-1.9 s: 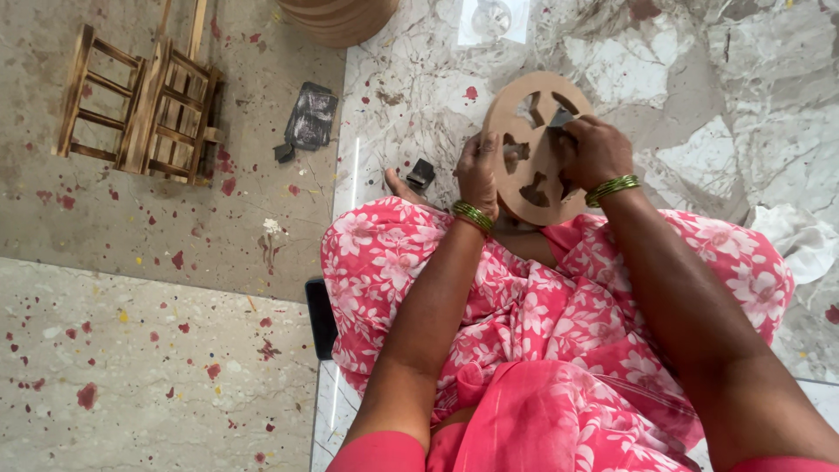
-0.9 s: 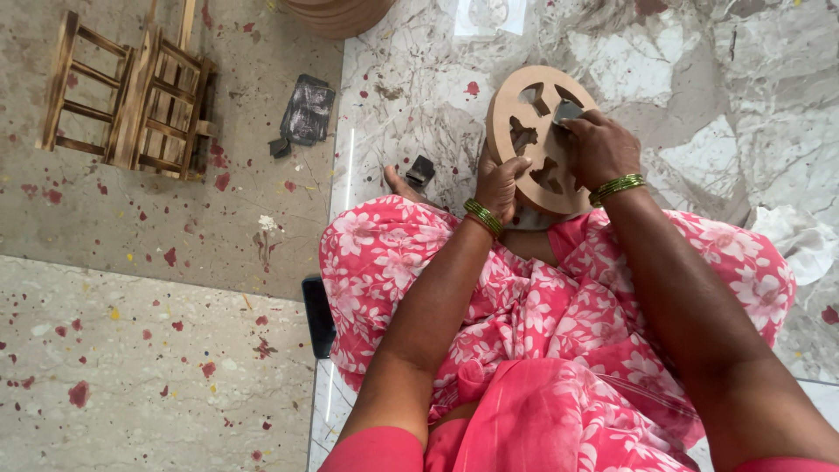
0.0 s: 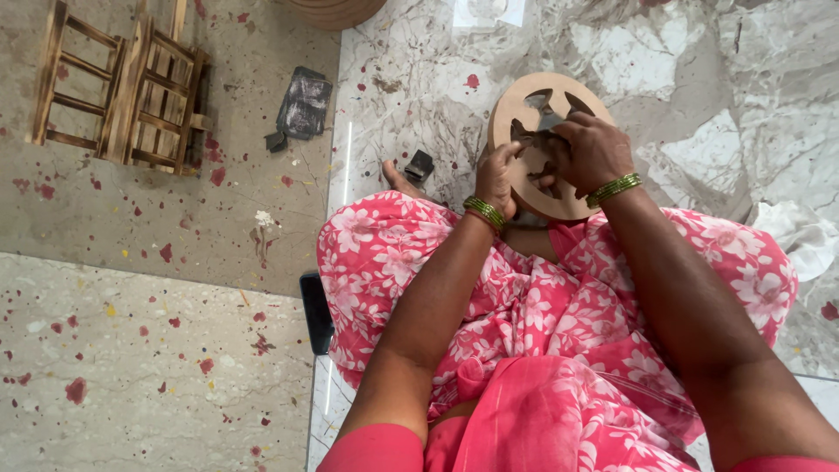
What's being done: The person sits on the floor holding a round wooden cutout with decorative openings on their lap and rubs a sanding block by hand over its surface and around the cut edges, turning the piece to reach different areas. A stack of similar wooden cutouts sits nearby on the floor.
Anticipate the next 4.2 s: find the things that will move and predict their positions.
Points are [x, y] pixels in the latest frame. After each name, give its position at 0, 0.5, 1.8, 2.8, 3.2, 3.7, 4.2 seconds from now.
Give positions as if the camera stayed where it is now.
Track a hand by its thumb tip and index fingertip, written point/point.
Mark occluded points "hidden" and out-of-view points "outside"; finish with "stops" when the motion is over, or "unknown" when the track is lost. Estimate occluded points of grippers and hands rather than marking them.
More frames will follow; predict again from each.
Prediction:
dark gray folded sandpaper piece: [551, 123] [549, 125] [569, 119] [571, 118] [558, 120] [556, 122] [542, 129]
left hand: [516, 142]/[528, 143] [495, 132]/[520, 127] stops
right hand: [552, 141]/[556, 135] [555, 143]/[557, 138] [568, 132]/[574, 131] [570, 133]/[575, 129] [559, 137]/[563, 131] [557, 137]/[564, 133] [545, 145]/[552, 140]

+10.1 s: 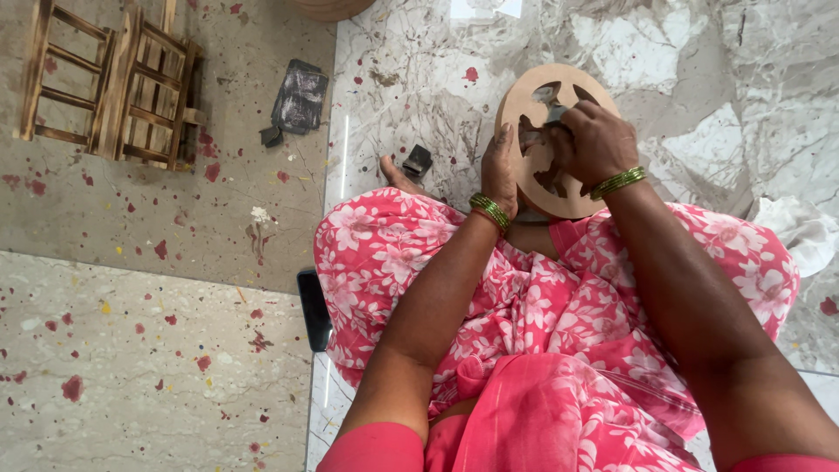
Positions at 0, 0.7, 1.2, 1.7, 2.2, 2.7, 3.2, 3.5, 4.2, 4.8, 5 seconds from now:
round wooden cutout wheel: [558, 140] [559, 141] [561, 140] [559, 141] [570, 132] [578, 121] [588, 131] [611, 99] [548, 131] [548, 145] [552, 143]
dark gray folded sandpaper piece: [557, 114] [551, 117] [546, 120] [596, 105] [609, 97] [608, 91] [591, 92] [725, 54] [539, 100] [546, 102] [551, 100]
left hand: [504, 126]/[522, 120] [503, 126]/[522, 121] [504, 126]/[521, 119] [522, 134]/[523, 131] [536, 133]/[547, 145] [554, 151]/[550, 157] [568, 168]/[549, 179] [545, 140]/[552, 110] [501, 132]/[474, 85] [517, 125]/[514, 112] [520, 124]/[516, 108]
right hand: [554, 132]/[566, 129] [547, 134]/[559, 129] [542, 138]/[555, 133] [589, 109]/[602, 107] [604, 103]/[612, 98] [604, 95]/[608, 90] [592, 94]/[593, 89] [749, 28]/[732, 31] [547, 125]/[541, 108] [546, 117]/[540, 112] [551, 119]/[547, 104]

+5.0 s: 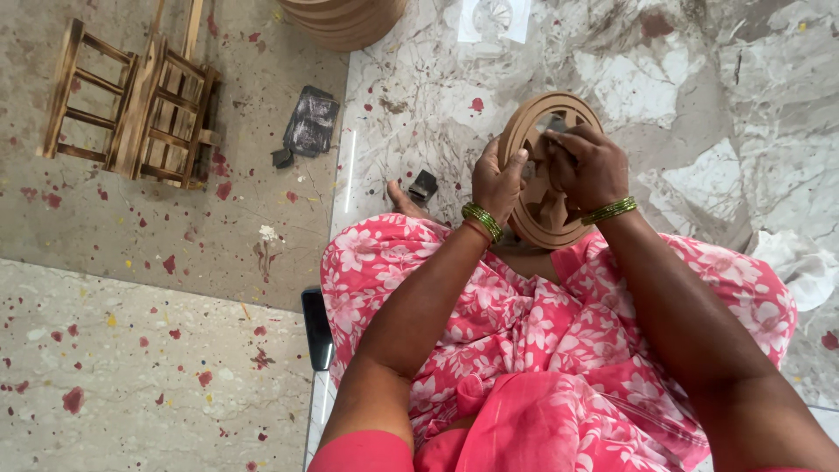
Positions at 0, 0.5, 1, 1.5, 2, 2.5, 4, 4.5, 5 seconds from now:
round wooden cutout wheel: [554, 169] [557, 170] [564, 168] [564, 168] [566, 168] [570, 166] stops
dark gray folded sandpaper piece: [554, 128] [544, 134] [546, 130] [545, 130] [547, 125] [553, 114] [529, 131] stops
left hand: [524, 150]/[520, 134] [528, 149]/[524, 127] [535, 158]/[530, 129] [531, 160]/[527, 127] [536, 166]/[533, 125] [538, 173]/[535, 126] [547, 174]/[541, 132] stops
right hand: [554, 147]/[550, 133] [544, 154]/[535, 139] [547, 154]/[539, 138] [546, 151]/[536, 137] [548, 151]/[535, 135] [554, 141]/[542, 125] [547, 155]/[532, 137] stops

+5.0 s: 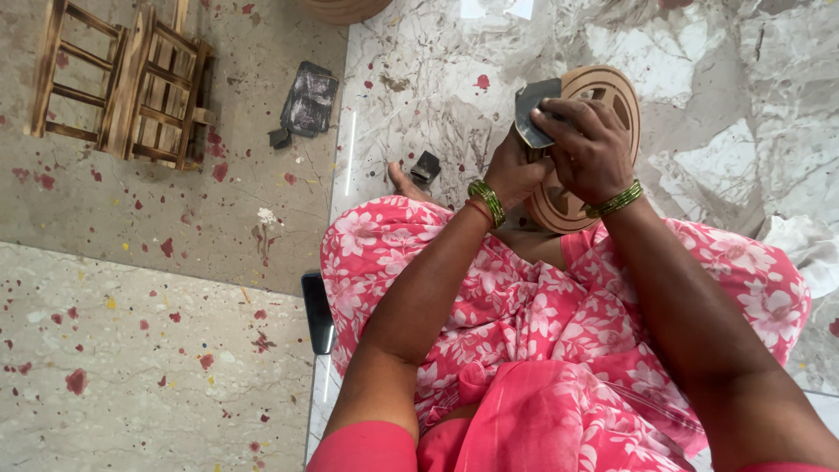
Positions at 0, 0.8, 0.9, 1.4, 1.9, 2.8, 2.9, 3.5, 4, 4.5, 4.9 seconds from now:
dark gray folded sandpaper piece: [535, 110] [585, 75] [582, 75] [592, 71] [589, 72] [547, 100] [582, 75] [596, 66] [580, 72] [584, 69] [543, 101]
right hand: [554, 139]/[541, 118] [584, 106]/[583, 84] [579, 108]/[580, 90] [593, 105]/[590, 84] [592, 106]/[590, 88] [564, 124]/[552, 105] [588, 106]/[581, 83] [599, 101]/[596, 82] [588, 105]/[579, 85] [587, 107]/[582, 89] [560, 129]/[547, 110]

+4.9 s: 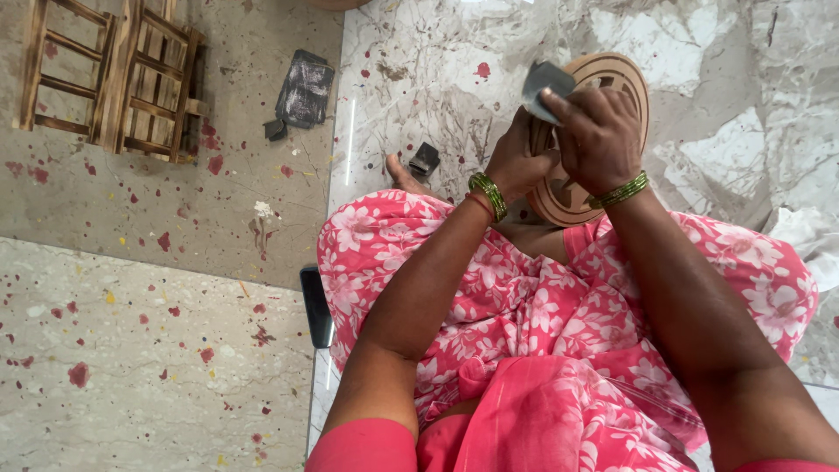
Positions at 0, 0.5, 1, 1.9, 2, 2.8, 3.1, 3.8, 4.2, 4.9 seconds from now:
dark gray folded sandpaper piece: [545, 89] [543, 91] [542, 91] [599, 53] [560, 75] [597, 51] [544, 88] [579, 58] [544, 88] [599, 52]
right hand: [563, 118]/[549, 99] [560, 125]/[547, 103] [559, 124]/[548, 103] [602, 92]/[596, 68] [573, 112]/[561, 91] [602, 86]/[596, 67] [565, 114]/[555, 93] [591, 97]/[580, 78] [567, 117]/[555, 94] [600, 85]/[601, 66]

